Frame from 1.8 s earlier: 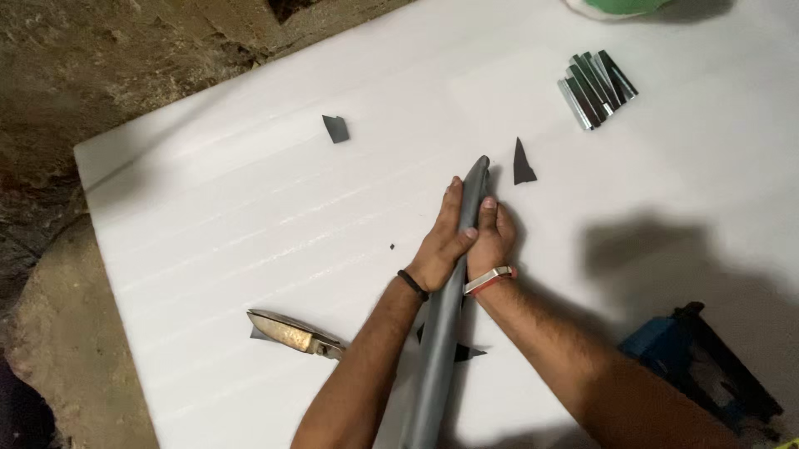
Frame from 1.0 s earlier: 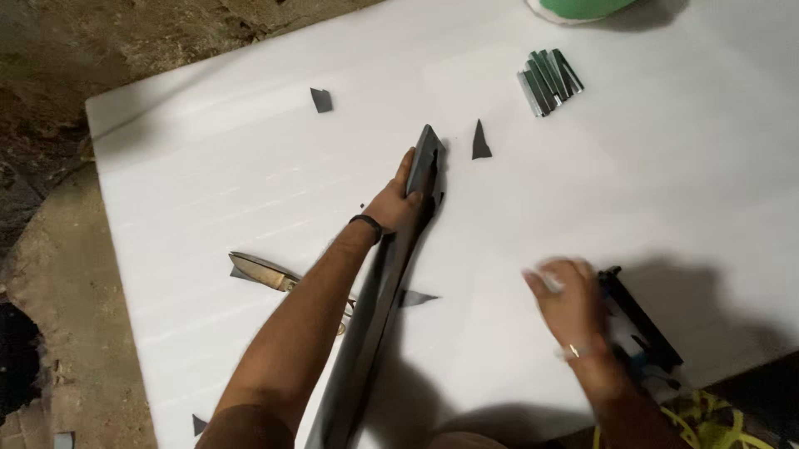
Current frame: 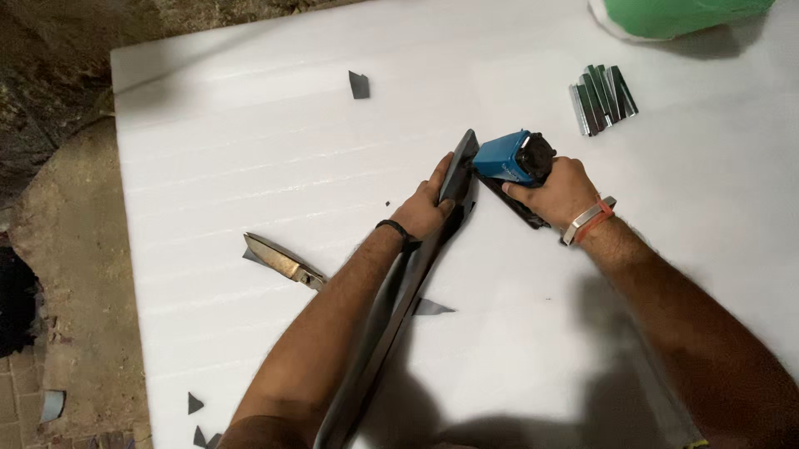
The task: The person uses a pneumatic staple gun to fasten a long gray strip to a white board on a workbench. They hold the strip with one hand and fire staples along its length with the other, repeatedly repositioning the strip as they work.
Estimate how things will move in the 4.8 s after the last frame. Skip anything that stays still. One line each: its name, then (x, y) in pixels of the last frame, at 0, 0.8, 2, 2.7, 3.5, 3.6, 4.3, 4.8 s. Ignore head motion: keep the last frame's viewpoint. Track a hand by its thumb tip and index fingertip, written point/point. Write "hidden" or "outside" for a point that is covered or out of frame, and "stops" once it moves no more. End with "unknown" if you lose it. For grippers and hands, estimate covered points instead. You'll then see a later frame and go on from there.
long gray upholstered strip: (399, 293) (402, 292) (410, 306) (398, 307) (399, 303) (397, 305) (399, 301) (432, 296)
blue pneumatic staple gun: (512, 168) (529, 214) (558, 244) (539, 218) (491, 220) (487, 225) (523, 245) (559, 268)
left hand: (449, 203)/(447, 152) (463, 215)/(452, 151) (458, 232)/(447, 192) (430, 245)/(430, 193) (435, 246)/(434, 191) (437, 247)/(434, 190) (426, 265)/(425, 203) (449, 246)/(439, 209)
right hand: (507, 192)/(528, 187) (522, 233)/(547, 210) (464, 231)/(448, 231) (534, 243)/(564, 208) (485, 237)/(511, 238) (482, 246)/(511, 247) (518, 265)/(539, 236) (459, 249)/(441, 254)

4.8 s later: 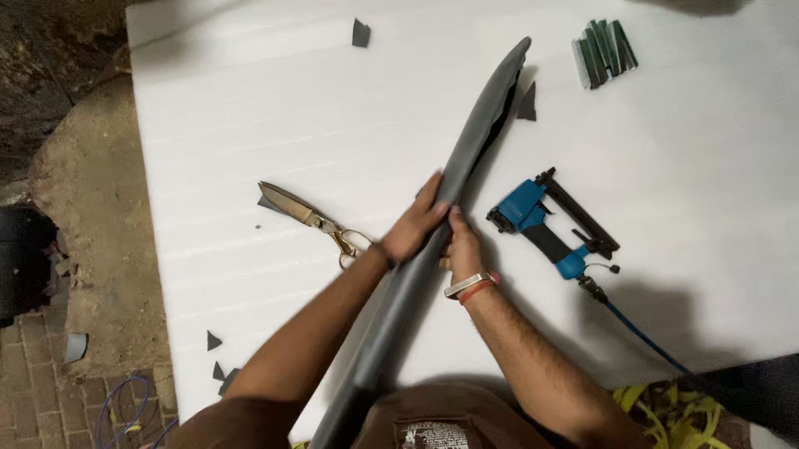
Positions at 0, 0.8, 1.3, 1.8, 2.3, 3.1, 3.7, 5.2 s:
long gray upholstered strip: (428, 256) (412, 270) (409, 247) (409, 252) (409, 255) (429, 245) (440, 217) (411, 211)
blue pneumatic staple gun: (549, 224) (549, 224) (546, 215) (489, 181) (467, 216) (536, 245) (536, 245) (455, 206)
left hand: (445, 203)/(436, 171) (455, 203)/(446, 157) (423, 223)/(425, 167) (423, 225)/(425, 170) (430, 233)/(427, 167) (405, 275)/(401, 239) (435, 264)/(419, 213) (399, 244)/(397, 189)
right hand: (455, 209)/(437, 218) (452, 200)/(438, 196) (511, 238)/(556, 188) (476, 198)/(497, 194) (462, 234)/(480, 228) (454, 225)/(442, 224) (448, 230)/(433, 223) (450, 221)/(465, 210)

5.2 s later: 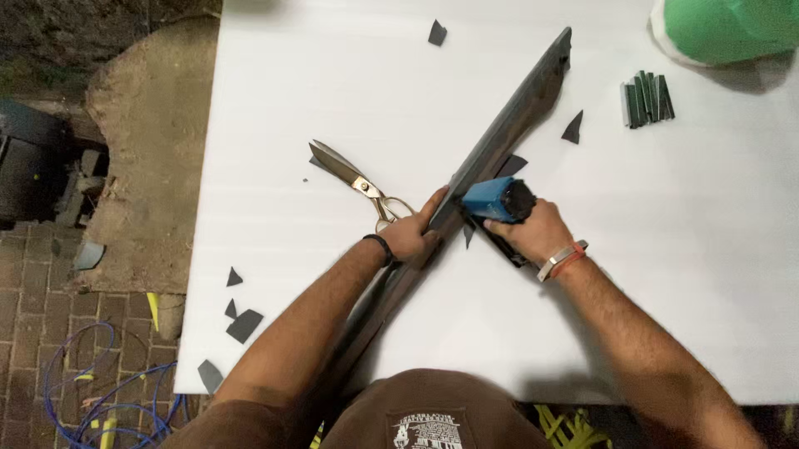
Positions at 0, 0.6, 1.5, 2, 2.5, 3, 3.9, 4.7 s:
long gray upholstered strip: (449, 210) (438, 213) (447, 215) (462, 201) (448, 198) (446, 191) (443, 186) (439, 205)
blue pneumatic staple gun: (498, 210) (520, 240) (555, 276) (555, 276) (555, 276) (551, 266) (501, 174) (522, 232)
left hand: (432, 238)/(440, 187) (430, 238)/(437, 183) (413, 278)/(404, 240) (456, 226)/(447, 185) (434, 222)/(434, 174) (433, 214)/(438, 165) (428, 218)/(434, 166) (432, 237)/(421, 187)
right hand: (487, 225)/(502, 219) (513, 257)/(528, 242) (471, 202)/(460, 203) (469, 212)/(455, 219) (460, 205)/(454, 208) (513, 290)/(567, 251) (490, 192)/(504, 195) (499, 250)/(531, 216)

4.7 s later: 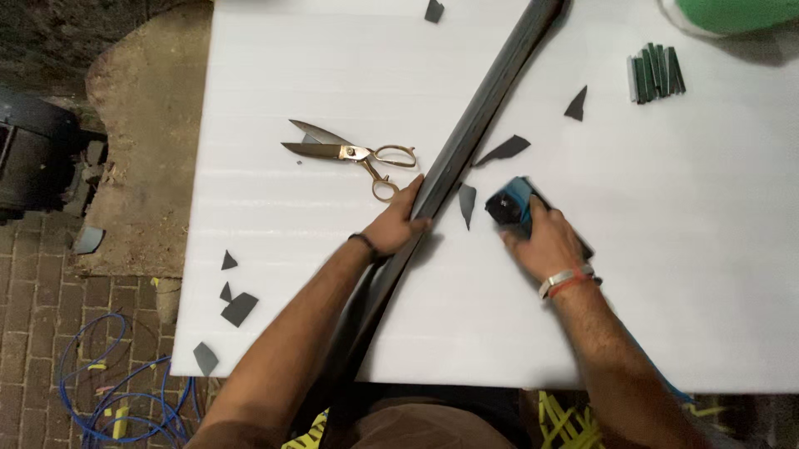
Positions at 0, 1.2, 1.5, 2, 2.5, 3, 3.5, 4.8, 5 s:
long gray upholstered strip: (439, 190) (464, 171) (434, 199) (428, 200) (429, 194) (434, 198) (434, 203) (453, 178) (456, 198)
blue pneumatic staple gun: (524, 215) (537, 236) (537, 236) (529, 224) (463, 219) (436, 262) (521, 276) (522, 256) (518, 288)
left hand: (433, 223)/(421, 172) (461, 235)/(461, 185) (405, 262)/(402, 214) (399, 258)/(404, 202) (402, 258)/(406, 202) (407, 268)/(406, 201) (404, 265)/(399, 210) (408, 298)/(390, 242) (409, 321)/(397, 264)
right hand: (501, 235)/(535, 200) (443, 244)/(438, 236) (425, 233)/(420, 240) (509, 242)/(541, 202) (457, 229)/(476, 222) (440, 276)/(462, 277) (488, 295)/(525, 252) (496, 271)/(511, 228) (478, 291)/(492, 277)

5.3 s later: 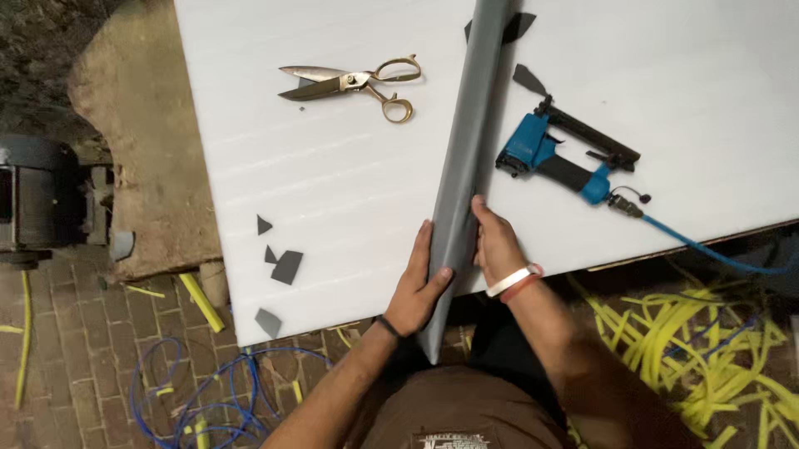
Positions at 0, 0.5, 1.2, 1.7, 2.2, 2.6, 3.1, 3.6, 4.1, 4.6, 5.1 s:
long gray upholstered strip: (471, 125) (466, 110) (454, 80) (450, 76) (452, 86) (446, 102) (446, 105) (444, 128) (441, 127) (440, 130) (471, 82)
blue pneumatic staple gun: (562, 152) (562, 152) (562, 152) (494, 145) (479, 181) (480, 207) (462, 260) (466, 297) (457, 318) (454, 305) (550, 141)
left hand: (449, 269)/(426, 224) (458, 240)/(429, 196) (430, 217)/(415, 162) (428, 208)/(413, 152) (434, 214)/(419, 152) (423, 269)/(398, 221) (420, 272)/(396, 218) (423, 313)/(393, 256) (417, 309)/(389, 253) (421, 320)/(390, 258) (402, 318)/(398, 264)
right hand: (478, 199)/(453, 206) (471, 202)/(457, 211) (521, 169)/(559, 125) (491, 160)/(508, 159) (481, 199)/(496, 186) (479, 221)/(496, 211) (469, 267)/(486, 254) (468, 307)/(481, 287) (463, 321)/(464, 297) (464, 311)/(469, 292) (553, 167)/(558, 115)

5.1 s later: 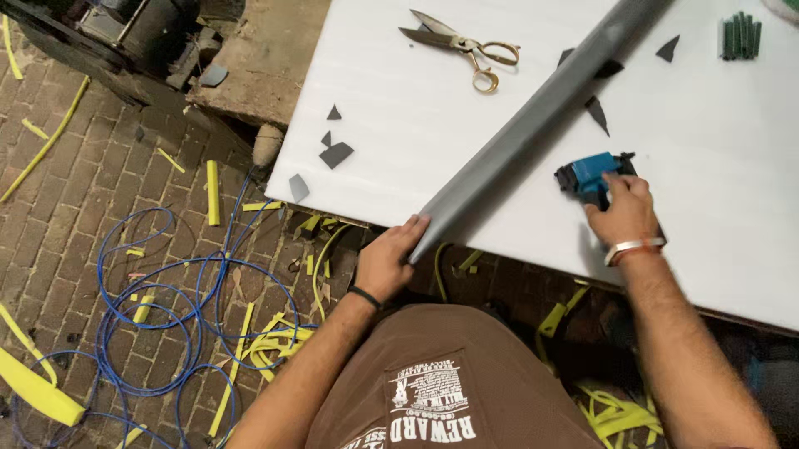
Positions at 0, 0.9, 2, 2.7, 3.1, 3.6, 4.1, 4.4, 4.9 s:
long gray upholstered strip: (562, 94) (476, 72) (473, 180) (486, 209) (478, 199) (474, 188) (470, 187) (465, 190) (465, 192)
blue pneumatic staple gun: (597, 178) hidden (636, 238) (636, 238) (636, 238) (636, 238) (622, 238) (626, 232) (634, 103)
left hand: (404, 264)/(427, 214) (347, 221)/(348, 205) (487, 181)/(486, 130) (480, 226)/(481, 171) (550, 140)/(546, 118) (551, 130)/(547, 111) (541, 140)/(560, 94) stops
right hand: (586, 208)/(610, 168) (469, 101)/(495, 74) (485, 185)/(454, 179) (617, 117)/(587, 118) (587, 127)/(567, 131) (578, 122)/(558, 129) (577, 247)/(625, 243) (578, 256)/(615, 235) (609, 132)/(622, 132)

